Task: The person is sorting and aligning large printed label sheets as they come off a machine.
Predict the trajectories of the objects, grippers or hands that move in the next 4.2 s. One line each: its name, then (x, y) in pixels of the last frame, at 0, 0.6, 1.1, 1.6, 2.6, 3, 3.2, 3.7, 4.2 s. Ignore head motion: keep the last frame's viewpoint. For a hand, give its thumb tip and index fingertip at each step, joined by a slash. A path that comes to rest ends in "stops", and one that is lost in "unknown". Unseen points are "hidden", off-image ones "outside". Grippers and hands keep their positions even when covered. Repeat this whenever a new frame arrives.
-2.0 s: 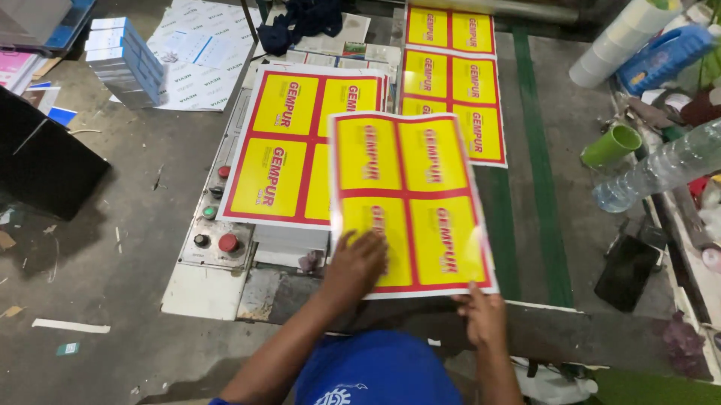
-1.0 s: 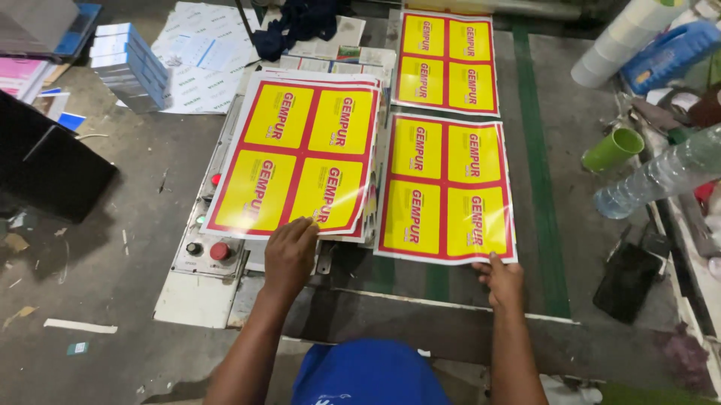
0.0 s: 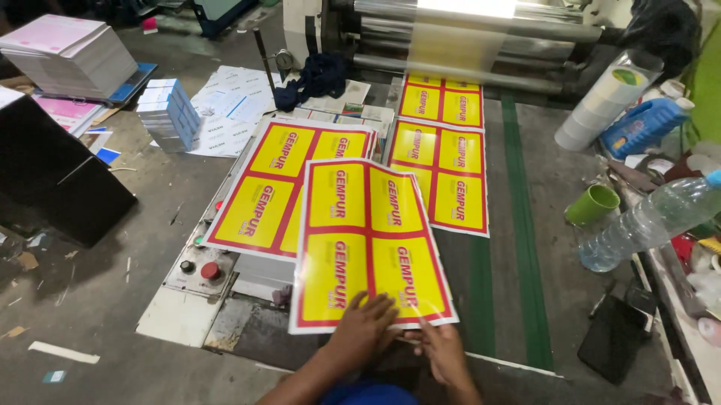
yellow and red GEMPUR label sheet: (368, 233) (435, 264) (426, 231) (456, 143) stops
yellow and red GEMPUR label sheet: (300, 180) (303, 186) (304, 190) (312, 201) (457, 262) (444, 253) (440, 236) (447, 87) (447, 87)
yellow and red GEMPUR label sheet: hidden hidden hidden (297, 141) (311, 193) (315, 192) (315, 194) (308, 191) (352, 228)
left hand: (393, 329)/(392, 309) (315, 277)/(315, 258) (310, 277)/(313, 267) (325, 288)/(327, 276) (313, 286)/(316, 269) (316, 277)/(315, 272) (320, 287)/(317, 280) (281, 239)/(280, 234) (401, 329)/(404, 309)
right hand: (423, 321)/(417, 314) (493, 363)/(494, 356) (468, 318)/(467, 311) (441, 316)/(437, 308) (500, 366)/(503, 356) (479, 353)/(480, 344) (471, 326)/(472, 319) (467, 337)/(465, 327) (410, 323)/(401, 318)

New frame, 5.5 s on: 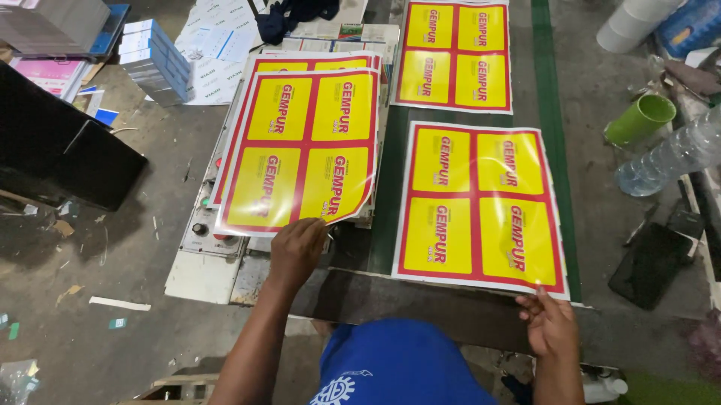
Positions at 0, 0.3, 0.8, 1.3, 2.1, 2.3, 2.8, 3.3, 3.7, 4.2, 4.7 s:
yellow and red GEMPUR label sheet: (473, 195) (458, 185) (448, 141) outside stops
yellow and red GEMPUR label sheet: (305, 144) (303, 146) (301, 145) (304, 146) (432, 170) (452, 181) (443, 155) (424, 110) stops
yellow and red GEMPUR label sheet: hidden hidden hidden (295, 127) (295, 127) (295, 127) (294, 134) (290, 136) (341, 168) (391, 191) (440, 213)
yellow and red GEMPUR label sheet: hidden hidden hidden hidden hidden hidden hidden hidden (190, 131) (190, 131) (243, 147)
left hand: (325, 231)/(322, 223) (325, 236)/(323, 230) (327, 237)/(324, 231) (333, 233)/(329, 226) (353, 225)/(344, 208) (339, 234)/(322, 208) (322, 225)/(314, 223) (337, 226)/(334, 218) (390, 278)/(387, 264) (323, 235)/(312, 204) (297, 224)/(300, 215)
right hand: (540, 291)/(535, 282) (516, 271)/(511, 270) (501, 213)/(496, 210) (490, 189)/(483, 188) (492, 253)/(490, 246) (509, 263)/(507, 256) (486, 230)/(481, 224) (449, 246)/(444, 240) (426, 254)/(417, 252) unknown

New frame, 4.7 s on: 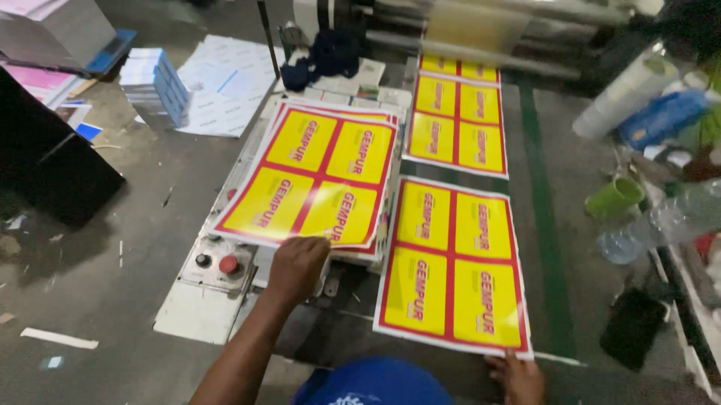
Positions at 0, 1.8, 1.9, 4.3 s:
yellow and red GEMPUR label sheet: (451, 254) (437, 130) stops
yellow and red GEMPUR label sheet: (319, 177) hidden (446, 261) (421, 60)
yellow and red GEMPUR label sheet: hidden (309, 164) (309, 164) (448, 253)

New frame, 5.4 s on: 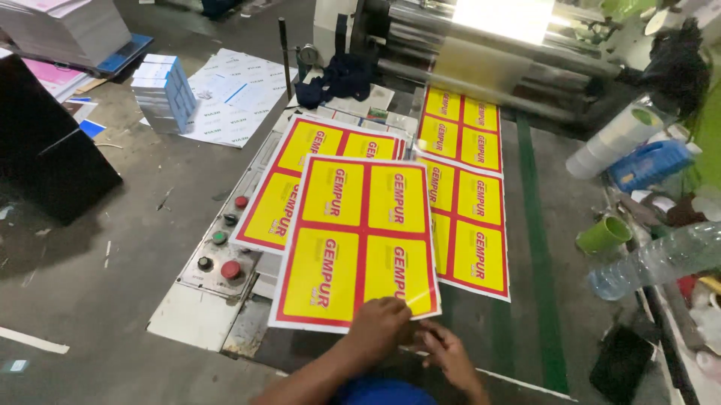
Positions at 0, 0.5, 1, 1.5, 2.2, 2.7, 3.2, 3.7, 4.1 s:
yellow and red GEMPUR label sheet: (363, 231) (425, 275) (457, 297) (451, 261) (462, 169) stops
yellow and red GEMPUR label sheet: (297, 172) (297, 172) (328, 186) (340, 182) (370, 220) (430, 259) (442, 264) (457, 270) (449, 138)
yellow and red GEMPUR label sheet: hidden hidden hidden hidden (306, 170) (306, 170) (345, 182) (363, 192) (323, 200)
left hand: (408, 331)/(405, 318) (360, 291)/(355, 269) (331, 281)/(332, 271) (325, 261)/(324, 260) (409, 323)/(411, 309) (356, 283)/(350, 260) (330, 258)/(327, 258) (333, 278)/(334, 274) (316, 259)/(316, 250)

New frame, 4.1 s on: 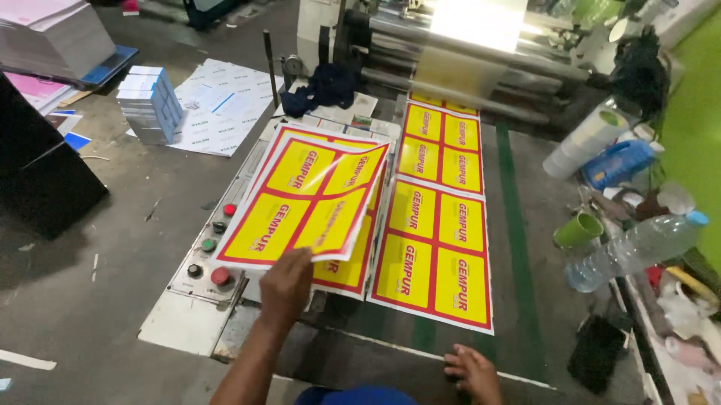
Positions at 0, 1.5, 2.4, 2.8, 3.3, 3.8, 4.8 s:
yellow and red GEMPUR label sheet: (314, 199) (404, 270) (426, 150) stops
yellow and red GEMPUR label sheet: (344, 268) (294, 187) (340, 215) (370, 211) (413, 259) (437, 284) (452, 126)
yellow and red GEMPUR label sheet: hidden (314, 146) (314, 146) (314, 146) (314, 146) (318, 182) (333, 212)
left hand: (310, 261)/(310, 252) (321, 302)/(324, 261) (321, 296)/(332, 268) (387, 313)/(394, 286) (323, 271)/(317, 237) (310, 244)/(310, 243) (341, 295)/(347, 281)
right hand: (462, 347)/(456, 347) (505, 401)/(504, 398) (473, 335)/(468, 331) (411, 317)/(405, 313) (468, 354)/(472, 346) (490, 401)/(489, 398) (438, 337)/(434, 331)

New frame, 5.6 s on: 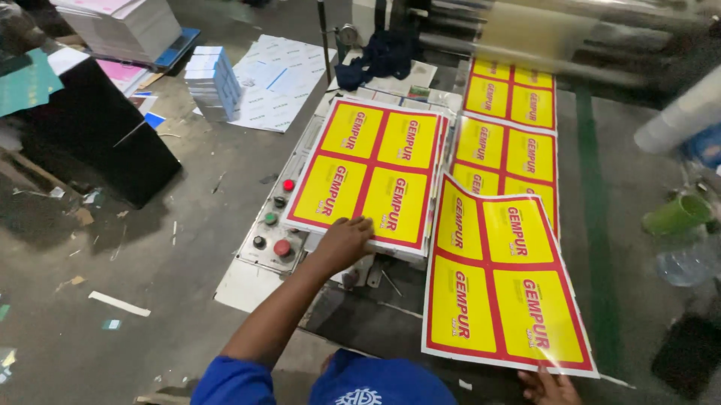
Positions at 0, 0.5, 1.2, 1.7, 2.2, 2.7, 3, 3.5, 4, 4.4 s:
yellow and red GEMPUR label sheet: (488, 264) (526, 280) (526, 160) stops
yellow and red GEMPUR label sheet: (371, 163) (379, 163) (377, 168) (385, 159) (412, 189) (454, 227) (501, 267) (512, 251) (521, 191) (521, 191)
yellow and red GEMPUR label sheet: hidden hidden hidden (367, 166) (367, 166) (367, 166) (356, 166) (374, 164) (368, 170) (409, 203)
left hand: (373, 254)/(372, 231) (362, 232)/(360, 231) (355, 230)/(351, 232) (345, 184)/(344, 183) (411, 266)/(418, 255) (418, 290)/(418, 268) (371, 270)/(375, 246) (361, 264)/(368, 242) (360, 244)/(360, 239) (432, 308)/(435, 288)
right hand: (539, 367)/(545, 353) (544, 394)/(541, 391) (526, 329)/(523, 322) (511, 338)/(508, 327) (468, 301)/(464, 289) (508, 318)/(510, 309) (540, 361)/(545, 345) (528, 349)/(528, 343) (523, 289)/(517, 286) (445, 310)/(437, 301)

